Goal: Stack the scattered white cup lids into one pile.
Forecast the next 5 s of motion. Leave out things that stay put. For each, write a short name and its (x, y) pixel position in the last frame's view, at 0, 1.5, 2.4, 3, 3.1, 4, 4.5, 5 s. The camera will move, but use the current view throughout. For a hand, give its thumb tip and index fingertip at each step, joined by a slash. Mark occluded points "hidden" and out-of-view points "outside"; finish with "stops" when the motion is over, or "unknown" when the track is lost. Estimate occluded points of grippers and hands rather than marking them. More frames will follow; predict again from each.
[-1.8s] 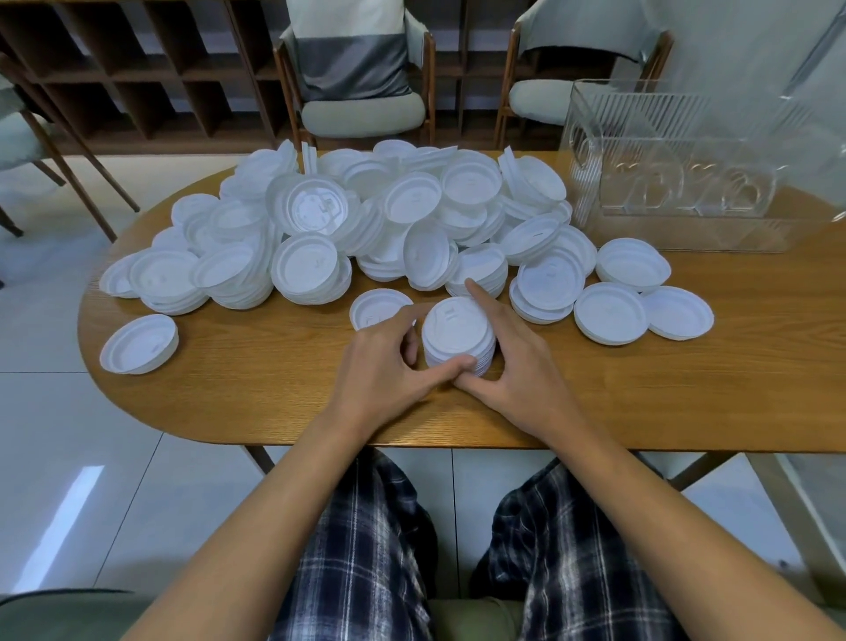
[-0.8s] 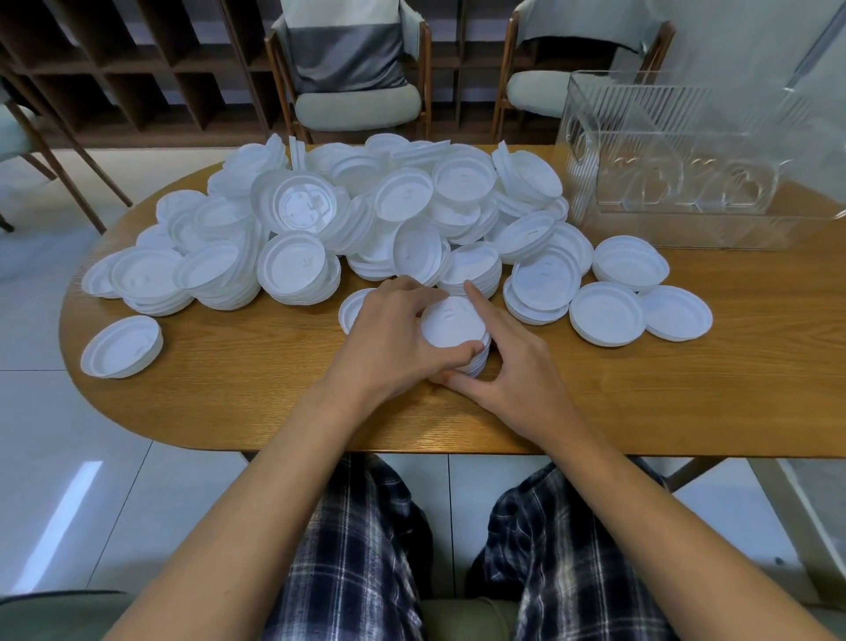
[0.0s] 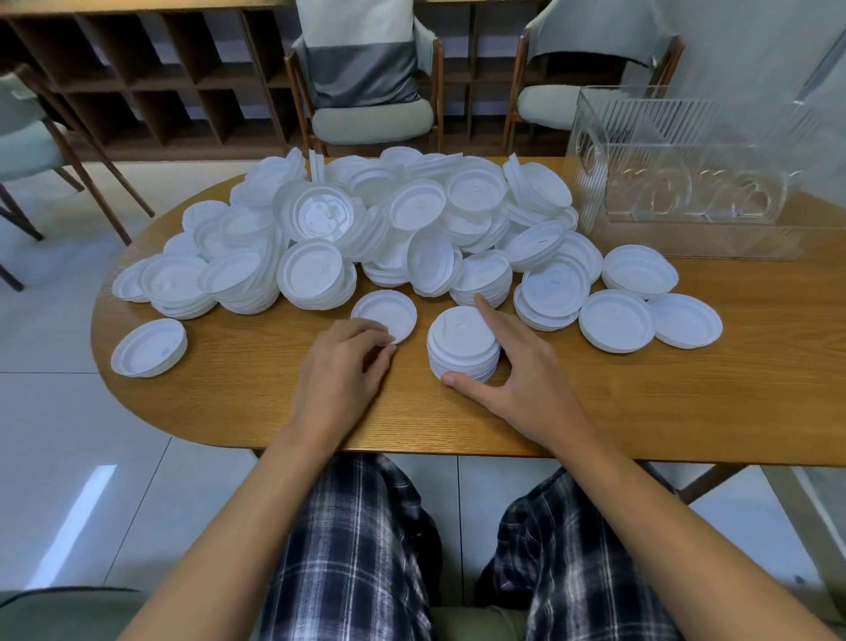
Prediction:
stack of white cup lids: (464, 345) (463, 350) (465, 350) (575, 361) (595, 358) stops
white cup lid: (385, 316) (459, 328) (462, 335) hidden hidden hidden hidden hidden
white cup lid: (555, 287) (555, 287) (555, 287) (555, 287) (555, 287) (555, 294) (591, 319) (595, 329)
left hand: (389, 351)/(387, 339) (476, 358)/(451, 274) (480, 366)/(457, 298) (503, 323)/(520, 310) (528, 332)/(539, 316) (540, 257)/(552, 260) (607, 297)/(588, 305) (609, 358)/(599, 301)
right hand: (447, 377)/(477, 294) (449, 375)/(474, 296) (454, 381)/(480, 298) (552, 389)/(580, 319) (571, 387)/(602, 320) (571, 367)/(605, 313) (570, 364)/(607, 299) (571, 365)/(618, 294)

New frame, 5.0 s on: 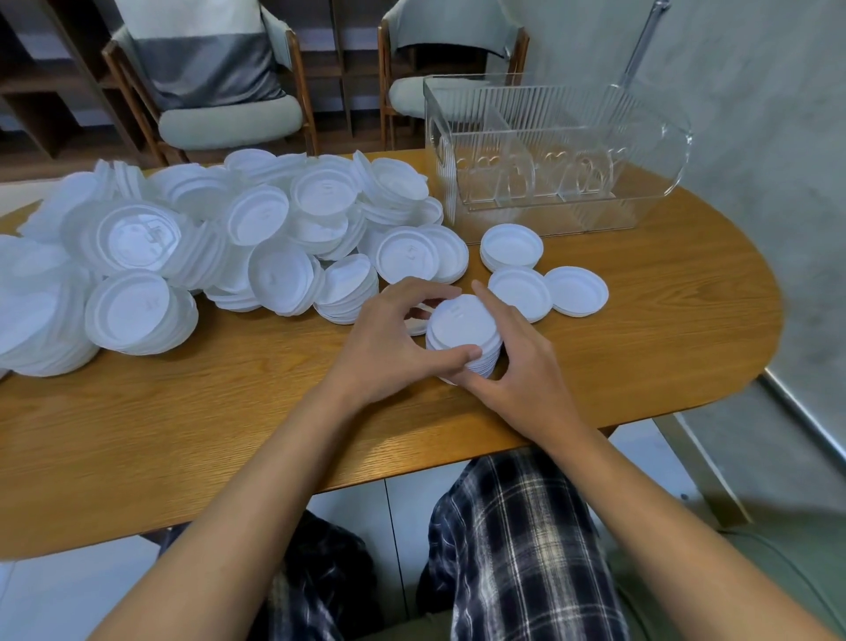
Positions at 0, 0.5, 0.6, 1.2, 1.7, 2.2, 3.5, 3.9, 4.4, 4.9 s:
stack of white cup lids: (465, 349) (468, 344) (469, 344) (468, 339) (469, 338) (471, 343) (470, 332) (472, 331) (472, 331) (473, 337)
white cup lid: (414, 319) (414, 319) (414, 319) (411, 307) (406, 310) (451, 302) hidden hidden hidden hidden
white cup lid: (407, 255) (407, 255) (407, 255) (407, 255) (407, 255) (407, 255) (407, 255) (408, 255) (425, 265) (457, 297)
left hand: (475, 352)/(460, 295) (488, 346)/(471, 290) (489, 347)/(472, 288) (408, 343)/(410, 317) (398, 329)/(403, 308) (461, 312)/(440, 277) (420, 292)/(422, 269) (411, 286)/(409, 283) (414, 295)/(404, 277) (443, 316)/(439, 270)
right hand: (443, 365)/(478, 284) (444, 369)/(487, 286) (444, 371)/(487, 291) (445, 361)/(485, 286) (447, 359)/(479, 291) (450, 358)/(489, 275) (449, 355)/(488, 284) (450, 355)/(488, 284) (452, 350)/(489, 279) (452, 351)/(494, 271)

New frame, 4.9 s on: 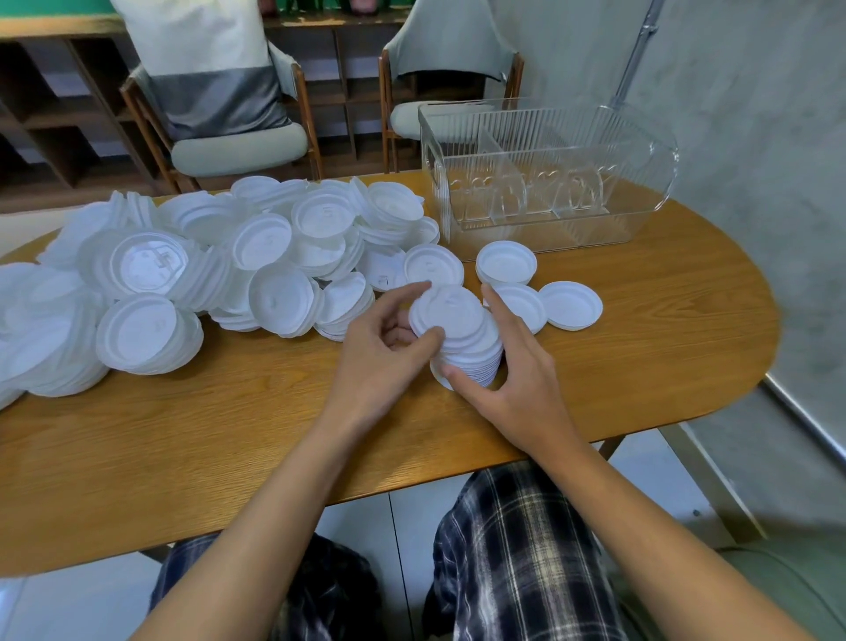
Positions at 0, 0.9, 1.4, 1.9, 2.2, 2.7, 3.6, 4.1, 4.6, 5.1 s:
stack of white cup lids: (467, 353) (464, 351) (499, 361) (571, 343) (561, 336) (557, 332) stops
white cup lid: (447, 315) (462, 331) hidden hidden hidden hidden hidden hidden hidden hidden
white cup lid: (518, 307) (518, 307) (518, 307) (516, 306) (495, 309) (499, 287) (556, 298) (563, 306) (560, 310) hidden
white cup lid: hidden hidden hidden hidden hidden (515, 309) (515, 309) (515, 309) (515, 309) (493, 307)
left hand: (437, 332)/(432, 288) (486, 357)/(453, 304) (440, 323)/(452, 305) (499, 335)/(506, 324) (490, 338)/(481, 332) (498, 292)/(493, 250) (562, 314)/(532, 288) (585, 329)/(563, 272) (587, 334)/(552, 284) (490, 348)/(482, 320)
right hand: (446, 367)/(486, 288) (448, 375)/(477, 302) (477, 388)/(511, 313) (550, 365)/(582, 303) (539, 357)/(574, 296) (534, 345)/(583, 274) (539, 339)/(580, 276) (540, 338)/(590, 272) (540, 347)/(577, 285) (539, 341)/(576, 283)

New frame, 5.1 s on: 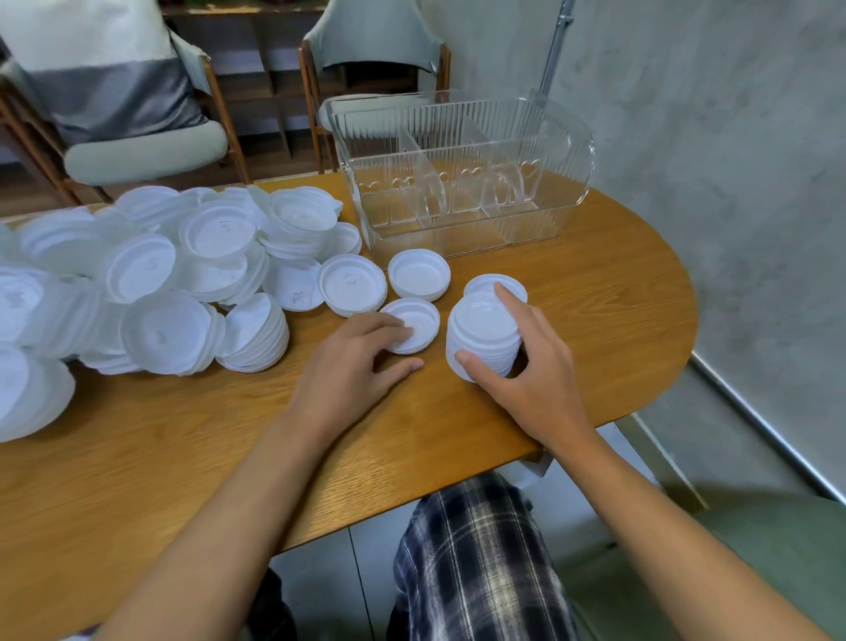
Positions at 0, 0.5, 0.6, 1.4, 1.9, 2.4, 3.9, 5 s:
white cup lid: (408, 324) (408, 326) (408, 326) (437, 277) (468, 303) (479, 308) hidden hidden
white cup lid: (419, 272) (419, 272) (419, 272) (419, 272) (419, 272) (419, 272) (420, 270) (452, 293)
left hand: (416, 364)/(407, 333) (408, 355)/(406, 345) (413, 355)/(410, 348) (420, 299)/(417, 249) (457, 325)/(452, 275) (486, 341)/(467, 279) (420, 309)/(436, 275) (440, 304)/(434, 262)

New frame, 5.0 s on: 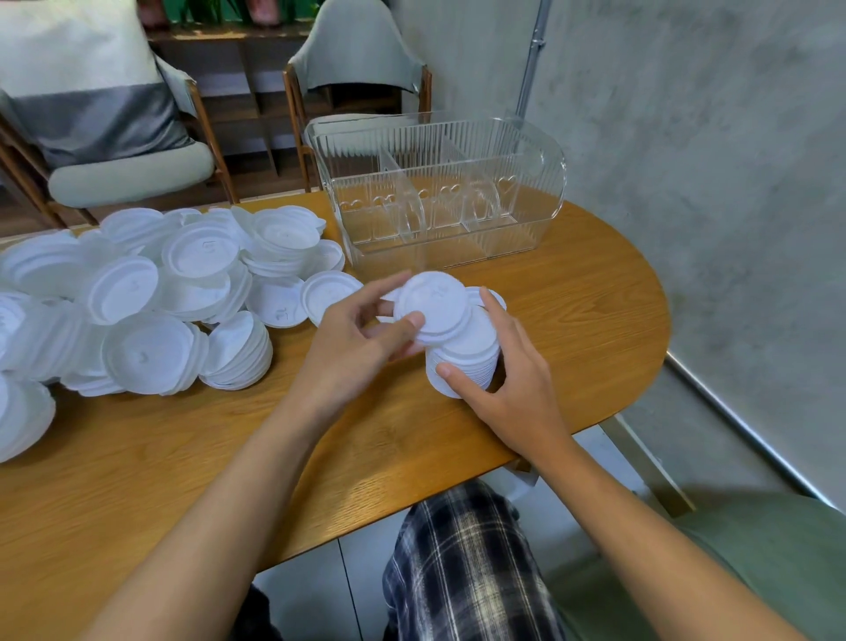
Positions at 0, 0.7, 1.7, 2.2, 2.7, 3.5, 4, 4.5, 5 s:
white cup lid: (431, 307) (462, 329) hidden hidden hidden hidden hidden hidden hidden
white cup lid: (391, 304) (391, 304) (399, 298) (404, 315) (393, 295) (458, 324) (464, 327) hidden hidden
white cup lid: hidden hidden hidden hidden (410, 333) (410, 333) (410, 333) (401, 333) (388, 322)
left hand: (419, 318)/(413, 277) (474, 342)/(456, 292) (395, 338)/(407, 316) (419, 338)/(407, 324) (389, 296)/(388, 283) (440, 317)/(443, 299) (476, 347)/(456, 297) (405, 364)/(409, 344) (393, 343)/(399, 288)

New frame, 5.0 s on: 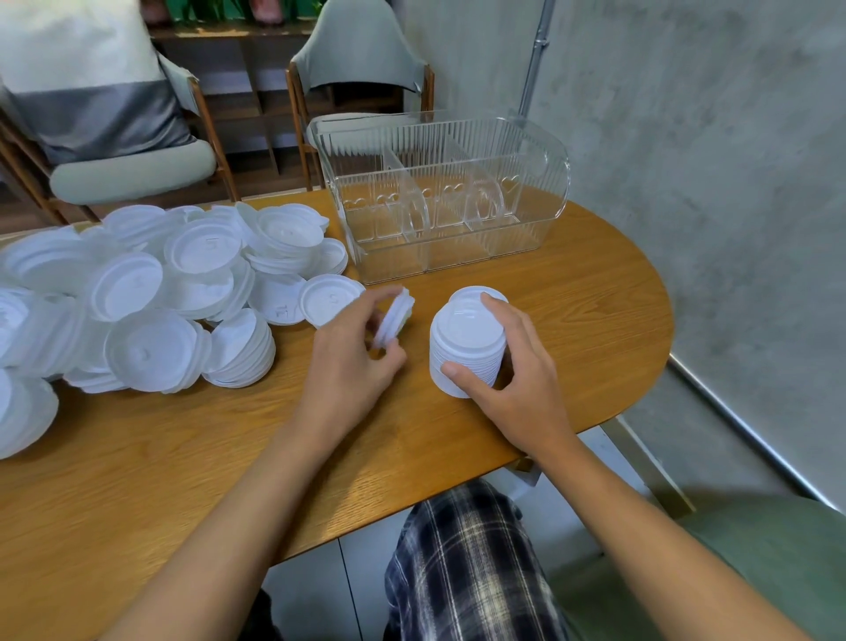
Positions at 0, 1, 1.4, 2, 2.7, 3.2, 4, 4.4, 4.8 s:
stack of white cup lids: (467, 348) (470, 353) (470, 352) (468, 351) (511, 342) (483, 341) (418, 344) stops
white cup lid: (393, 320) (466, 319) (469, 322) (470, 326) hidden hidden hidden hidden hidden
white cup lid: (478, 293) (478, 293) (478, 293) (478, 293) (469, 307) (409, 299) (412, 317) (411, 317) hidden
left hand: (397, 341)/(404, 286) (464, 334)/(447, 302) (474, 333)/(466, 289) (481, 350)/(465, 295) (458, 330)/(462, 329) (404, 311)/(392, 276) (416, 322)/(400, 292) (431, 335)/(405, 283) (381, 329)/(382, 300)
right hand: (448, 364)/(481, 300) (454, 358)/(491, 287) (453, 361)/(491, 292) (452, 367)/(484, 303) (493, 362)/(529, 297) (466, 353)/(500, 293) (400, 356)/(433, 282) (401, 355)/(430, 284) (398, 359)/(428, 290)

